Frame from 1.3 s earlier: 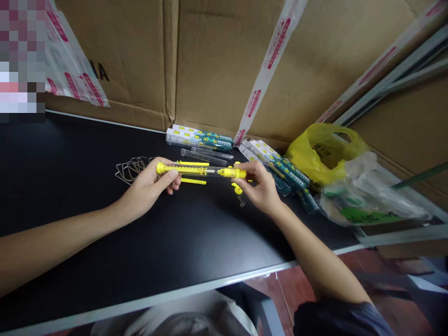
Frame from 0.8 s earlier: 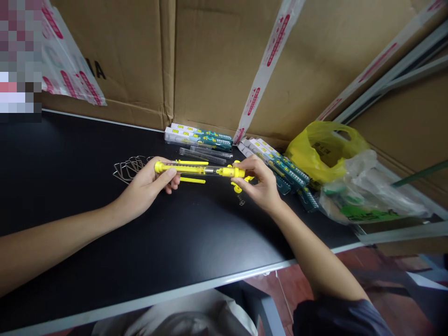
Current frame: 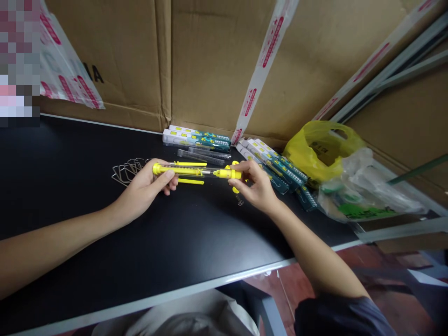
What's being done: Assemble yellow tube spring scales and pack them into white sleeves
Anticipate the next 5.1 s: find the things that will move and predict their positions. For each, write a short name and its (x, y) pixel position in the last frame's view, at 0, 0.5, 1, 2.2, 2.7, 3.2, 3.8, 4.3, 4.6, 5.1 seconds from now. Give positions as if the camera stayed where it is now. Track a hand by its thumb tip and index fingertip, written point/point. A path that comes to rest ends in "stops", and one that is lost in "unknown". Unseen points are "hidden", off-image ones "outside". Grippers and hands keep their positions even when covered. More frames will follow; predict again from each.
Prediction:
yellow tube spring scale: (197, 172) (197, 172) (197, 171) (197, 172) (199, 174) (216, 173) (203, 205) (193, 217) (193, 216) (193, 235)
yellow rod with metal tip: (184, 181) (184, 181) (184, 181) (184, 181) (184, 181) (184, 181) (184, 181) (178, 183) (175, 184) (169, 185)
left hand: (178, 170)/(173, 171) (179, 173)/(174, 172) (178, 170)/(173, 171) (177, 171)/(172, 171) (180, 170)/(178, 171) (187, 186)/(184, 198) (197, 216)/(201, 210) (202, 215)/(205, 212) (203, 219)/(203, 212) (204, 237)/(206, 228)
right hand: (228, 181)/(230, 171) (230, 181)/(232, 171) (228, 181)/(231, 171) (227, 182)/(230, 172) (227, 188)/(233, 176) (252, 157)/(246, 156) (232, 171)/(223, 167) (222, 183)/(211, 177) (230, 175)/(216, 163) (170, 194)/(166, 190)

